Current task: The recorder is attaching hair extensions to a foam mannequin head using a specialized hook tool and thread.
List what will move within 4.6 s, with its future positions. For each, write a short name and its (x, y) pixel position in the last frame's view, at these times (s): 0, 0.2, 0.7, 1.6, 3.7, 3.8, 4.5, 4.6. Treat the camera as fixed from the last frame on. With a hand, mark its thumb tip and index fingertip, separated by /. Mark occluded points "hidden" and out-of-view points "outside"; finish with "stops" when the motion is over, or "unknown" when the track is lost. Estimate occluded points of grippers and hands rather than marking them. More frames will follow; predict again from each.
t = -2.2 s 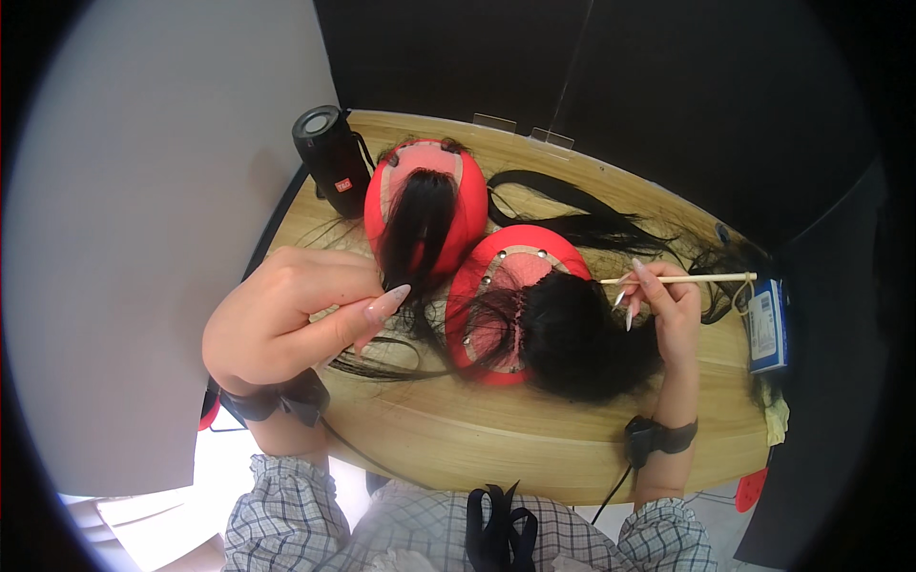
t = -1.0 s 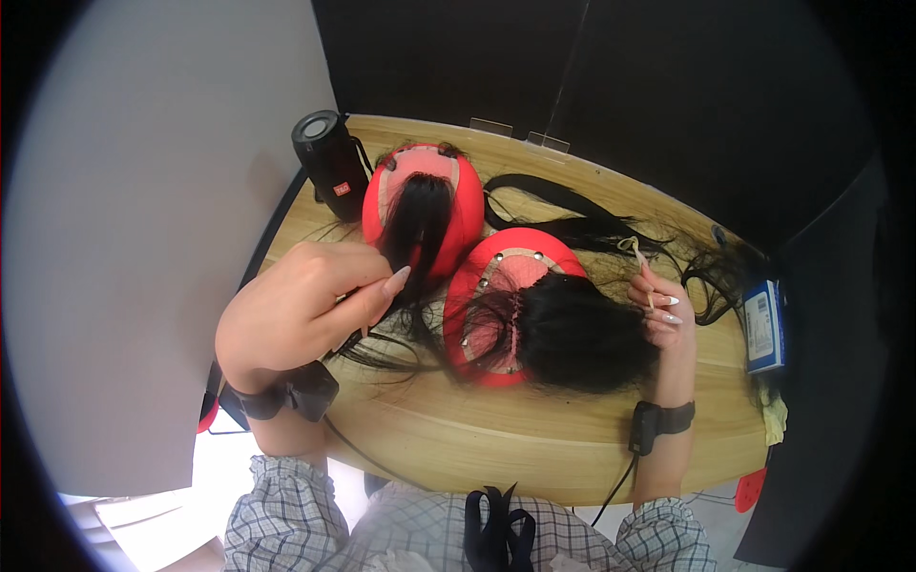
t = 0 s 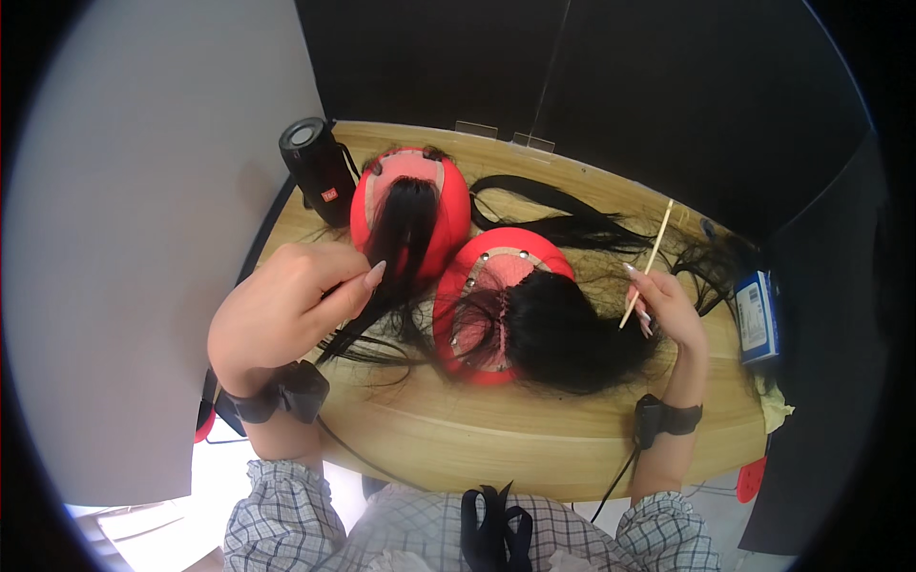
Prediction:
wooden-handled hook tool: (647, 265) (644, 256) (697, 262) (613, 313) (629, 271) (629, 271) (738, 286) (692, 302)
left hand: (373, 278)/(345, 300) (371, 274)/(345, 295) (372, 264)/(349, 285) (375, 252)/(354, 271) stops
right hand: (632, 269)/(630, 300) (638, 257)/(635, 283) (695, 248)/(694, 256) (558, 326)/(556, 327) (624, 263)/(619, 280) (626, 263)/(620, 279) (717, 253)/(721, 241) (668, 292)/(668, 295)

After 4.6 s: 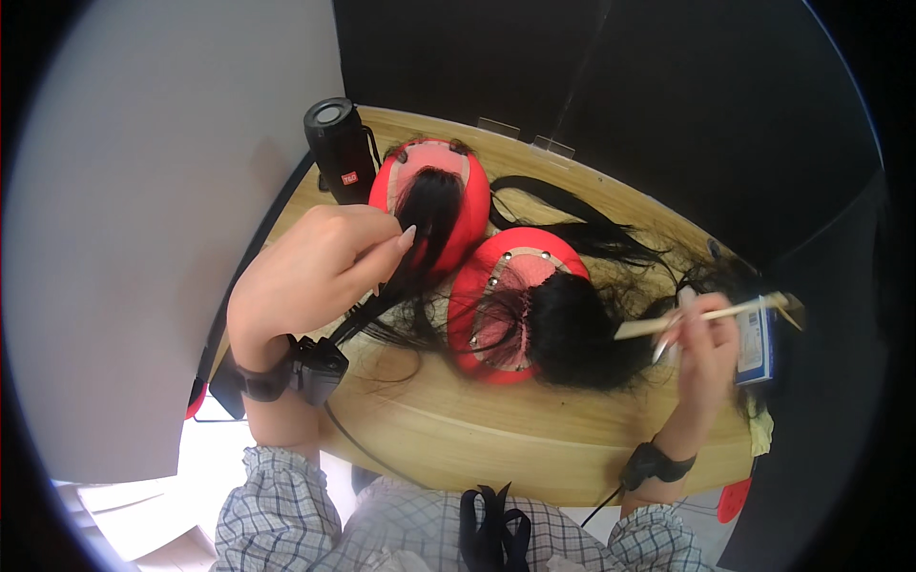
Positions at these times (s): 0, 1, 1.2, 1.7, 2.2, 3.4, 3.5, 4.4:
wooden-handled hook tool: (701, 317) (613, 308) (620, 305) (645, 296) (700, 277) (584, 373) (581, 374) (576, 373)
thin bundle of black hair: hidden hidden hidden hidden hidden (135, 233) (125, 237) (121, 295)
left hand: (401, 238)/(374, 261) (398, 242)/(370, 260) (398, 242)/(370, 259) (400, 240)/(370, 261) (411, 236)/(377, 259) (82, 204)/(104, 207) (76, 211)/(103, 213) (70, 258)/(69, 230)
right hand: (679, 307)/(678, 309) (590, 309)/(586, 309) (602, 306)/(597, 306) (645, 287)/(641, 297) (704, 270)/(702, 284) (557, 368)/(557, 363) (557, 369)/(555, 362) (546, 376)/(546, 361)

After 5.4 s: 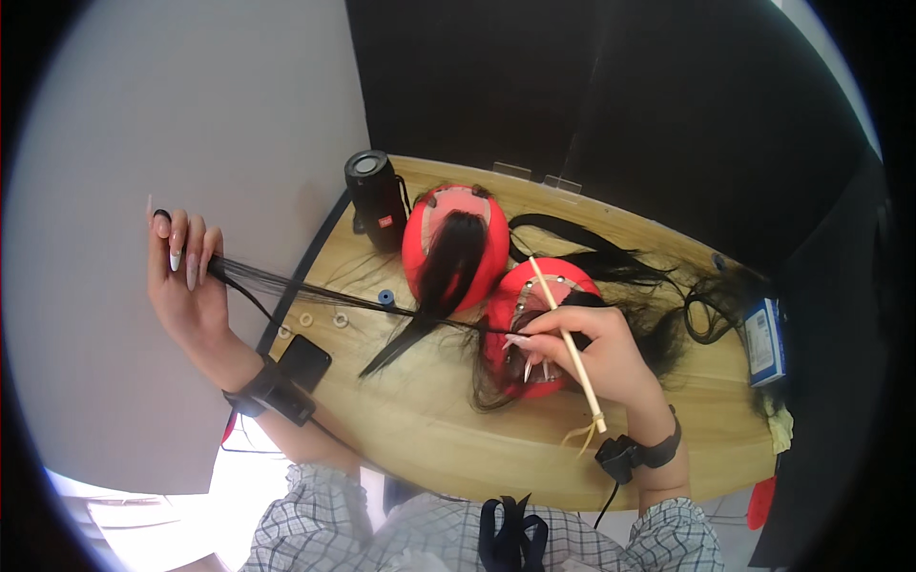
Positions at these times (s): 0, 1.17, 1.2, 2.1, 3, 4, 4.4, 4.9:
wooden-handled hook tool: (568, 340) (714, 237) (715, 238) (772, 308) (795, 285) (575, 327) (592, 335) (681, 323)
thin bundle of black hair: (223, 267) (287, 208) (288, 207) (230, 248) (257, 251) (362, 268) (432, 290) (489, 362)
left hand: (154, 220)/(163, 236) (237, 180)/(242, 183) (238, 180)/(242, 183) (169, 212)/(182, 216) (198, 192)/(219, 197) (317, 175)/(348, 195) (405, 194)/(430, 222) (498, 276)/(510, 307)
right hand: (528, 345)/(523, 335) (677, 211)/(675, 218) (680, 210)/(677, 218) (768, 266)/(759, 259) (786, 260)/(786, 256) (526, 339)/(561, 283) (554, 344)/(582, 292) (639, 315)/(660, 270)

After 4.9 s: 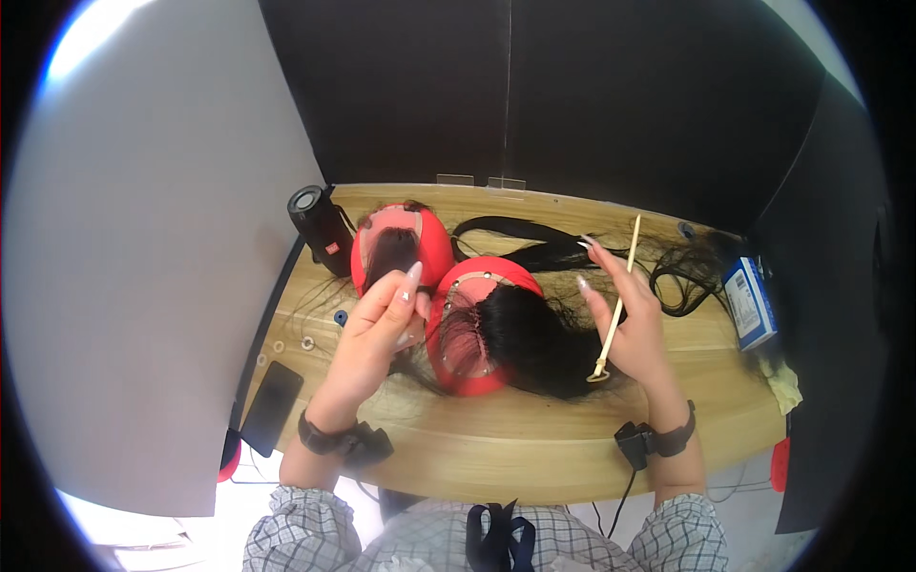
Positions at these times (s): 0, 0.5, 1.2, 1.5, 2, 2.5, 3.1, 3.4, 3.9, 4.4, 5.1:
wooden-handled hook tool: (621, 297) (538, 304) (583, 271) (545, 313) (540, 318) (520, 308) (530, 311) (514, 319) (521, 311) (548, 290) (594, 282)
thin bundle of black hair: (408, 360) (410, 347) (414, 325) (462, 290) (464, 287) (478, 272) (459, 279) (464, 274) (467, 277) (472, 278) hidden
left hand: (402, 281)/(423, 308) (468, 289)/(481, 300) (406, 259)/(420, 296) (447, 285)/(455, 305) (449, 284)/(455, 299) (454, 292)/(458, 305) (432, 297)/(422, 324) (448, 297)/(457, 304) (449, 291)/(459, 304) (470, 293)/(476, 307) (504, 398)/(484, 399)
right hand: (574, 297)/(588, 248) (496, 315)/(492, 256) (551, 260)/(545, 238) (504, 325)/(493, 272) (505, 325)/(489, 275) (490, 309)/(478, 280) (495, 326)/(472, 280) (481, 331)/(466, 283) (480, 311)/(473, 281) (494, 304)/(486, 262) (677, 280)/(561, 254)

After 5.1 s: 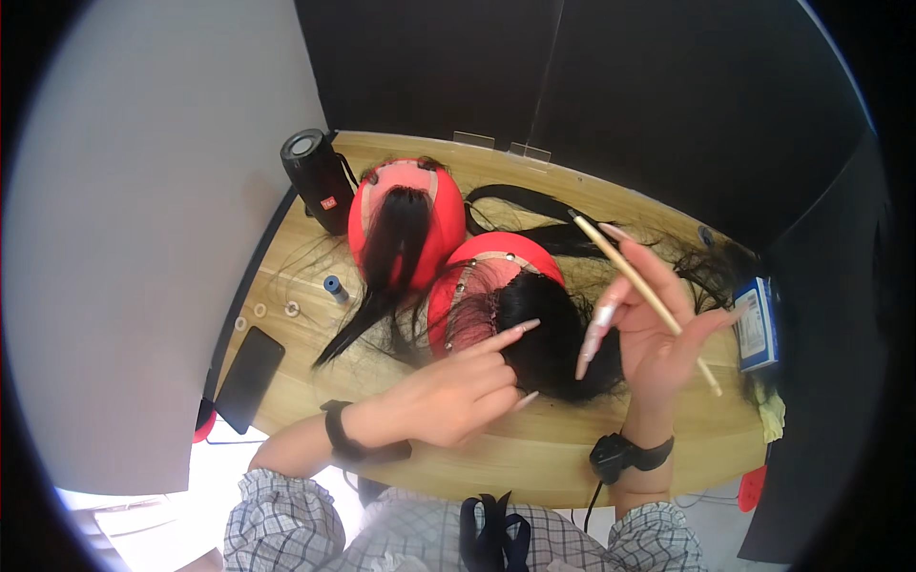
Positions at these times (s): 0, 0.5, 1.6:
wooden-handled hook tool: (651, 297) (595, 298) (592, 318)
left hand: (517, 404)/(495, 404) (491, 385)/(482, 383) (485, 407)/(469, 407)
right hand: (737, 316)/(616, 255) (561, 293)/(538, 301) (542, 312)/(533, 318)

